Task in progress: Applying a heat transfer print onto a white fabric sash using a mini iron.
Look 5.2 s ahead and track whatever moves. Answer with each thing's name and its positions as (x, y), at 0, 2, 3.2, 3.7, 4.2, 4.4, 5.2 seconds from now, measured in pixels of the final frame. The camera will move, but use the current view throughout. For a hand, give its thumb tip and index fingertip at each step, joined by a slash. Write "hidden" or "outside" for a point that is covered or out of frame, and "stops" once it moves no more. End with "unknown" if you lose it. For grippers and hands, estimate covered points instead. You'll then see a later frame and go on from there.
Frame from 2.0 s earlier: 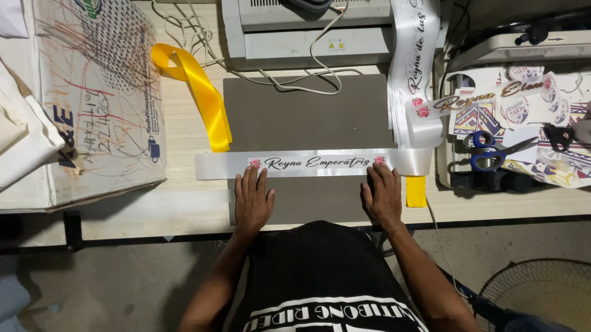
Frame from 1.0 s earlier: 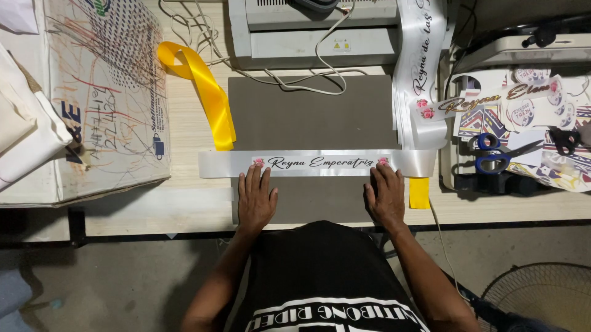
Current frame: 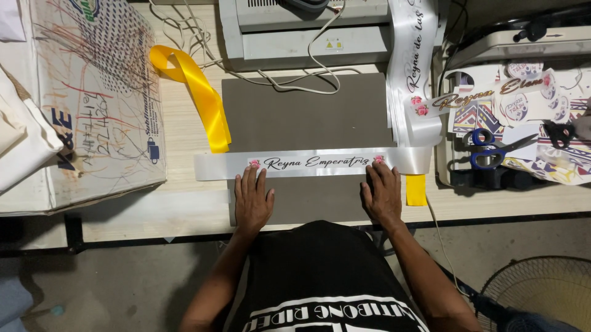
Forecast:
white and red mini iron: (308, 3) outside (326, 153) (314, 152) (290, 157) (282, 159) (249, 160)
left hand: (273, 192)/(262, 171) (274, 190)/(262, 169) (277, 187)/(266, 165) (276, 187)/(264, 166) (275, 187)/(261, 166) (274, 187)/(259, 170) (247, 186)/(235, 173)
right hand: (364, 183)/(369, 167) outside (312, 151)/(323, 146) (298, 149)/(311, 150) (276, 150)/(288, 155) (267, 153)/(280, 156) (235, 153)/(246, 155)

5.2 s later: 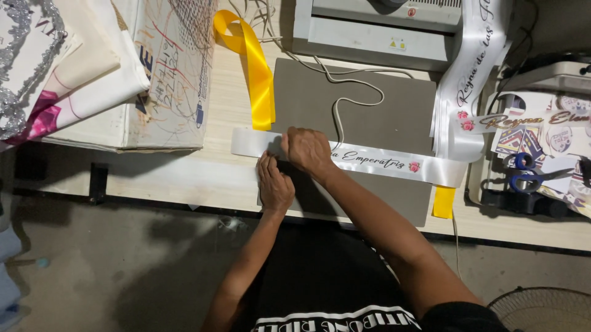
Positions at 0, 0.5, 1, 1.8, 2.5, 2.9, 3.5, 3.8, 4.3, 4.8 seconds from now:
white and red mini iron: (287, 147) (319, 149) (375, 158) (410, 166) (398, 167) (395, 164) (403, 164) (381, 161) (367, 159) (341, 156)
left hand: (282, 172)/(274, 156) (287, 168)/(278, 151) (290, 168)/(280, 151) (328, 163)/(329, 153) (358, 146)/(362, 138) (355, 152)/(359, 145) (360, 160)/(363, 153) (311, 145)/(312, 137) (300, 150)/(303, 134) (288, 143)/(299, 134)
right hand: (284, 136)/(294, 139) (315, 139)/(323, 145) (379, 145)/(382, 152) (415, 155)/(417, 161) (400, 157)/(403, 162) (400, 156)/(400, 160) (409, 155)/(410, 160) (385, 150)/(389, 157) (369, 148)/(374, 155) (339, 144)/(346, 151)

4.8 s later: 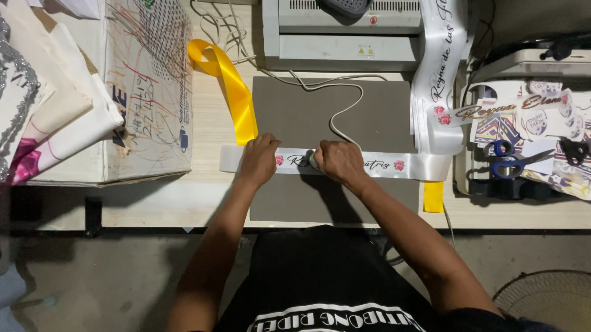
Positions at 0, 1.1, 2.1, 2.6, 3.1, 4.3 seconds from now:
white and red mini iron: (320, 160) (273, 158) (350, 160) (387, 162) (395, 161) (357, 162)
left hand: (270, 154)/(279, 143) (255, 142)/(269, 131) (276, 147)/(278, 141) (279, 146)/(281, 141) (279, 147)/(282, 140) (280, 151)/(281, 139)
right hand: (317, 148)/(325, 154) (271, 151)/(279, 152) (353, 149)/(357, 154) (390, 148)/(393, 156) (399, 150)/(402, 158) (358, 150)/(363, 156)

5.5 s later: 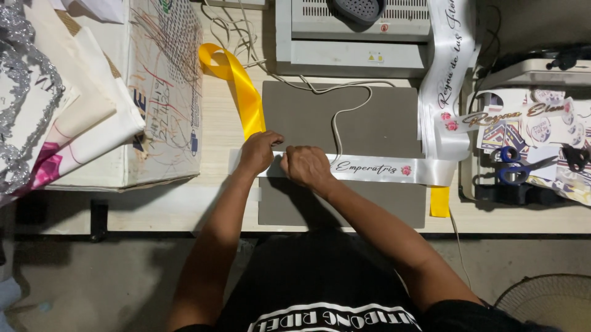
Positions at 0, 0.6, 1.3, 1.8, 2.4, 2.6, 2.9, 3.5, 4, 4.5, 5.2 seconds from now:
white and red mini iron: (287, 163) (312, 163) (393, 166) (395, 167) (381, 166) (362, 165) (333, 164) (290, 165) (295, 165) (369, 169) (402, 170)
left hand: (269, 145)/(281, 139) (277, 145)/(284, 138) (284, 146)/(284, 140) (286, 155)/(285, 141) (285, 155)/(285, 140) (285, 154)/(284, 141) (280, 153)/(283, 139) (271, 147)/(284, 140) (279, 146)/(286, 140) stops
right hand: (285, 157)/(292, 160) (314, 156)/(317, 157) (399, 155)/(401, 160) (400, 155)/(401, 161) (385, 154)/(387, 160) (364, 153)/(368, 159) (333, 154)/(339, 159) (288, 158)/(296, 159) (295, 159)/(301, 162) (373, 159)/(374, 162) (407, 159)/(408, 164)

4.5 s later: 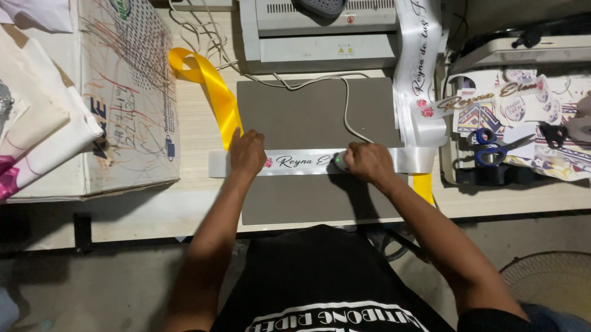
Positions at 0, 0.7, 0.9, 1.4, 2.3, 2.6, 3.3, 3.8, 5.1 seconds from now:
white and red mini iron: (346, 161) (379, 160) (378, 160) (337, 161) (268, 166) (263, 166) (332, 163) (373, 163) (333, 164)
right hand: (349, 151)/(351, 154) (383, 149)/(386, 154) (382, 148)/(384, 154) (339, 150)/(343, 155) (267, 159)/(275, 161) (260, 160)/(263, 155) (337, 153)/(339, 157) (377, 151)/(381, 157) (335, 154)/(338, 157)

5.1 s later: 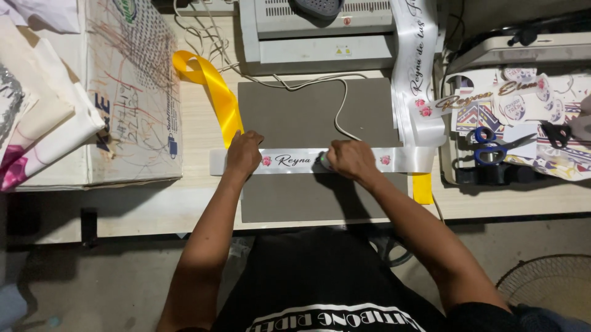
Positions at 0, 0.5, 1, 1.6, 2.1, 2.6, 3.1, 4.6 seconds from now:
white and red mini iron: (331, 160) (280, 160) (266, 163) (363, 160) (376, 157) (366, 51) outside outside
left hand: (251, 147)/(262, 139) (249, 146)/(262, 139) (254, 148)/(262, 139) (254, 142)/(263, 137) (253, 142)/(262, 137) (253, 141)/(260, 135) (256, 138)/(259, 132) (297, 190)/(299, 185)
right hand: (332, 150)/(335, 154) (278, 152)/(284, 154) (266, 156)/(273, 157) (367, 150)/(369, 153) (378, 146)/(382, 152) (367, 27)/(380, 35) outside (398, 160)/(402, 159)

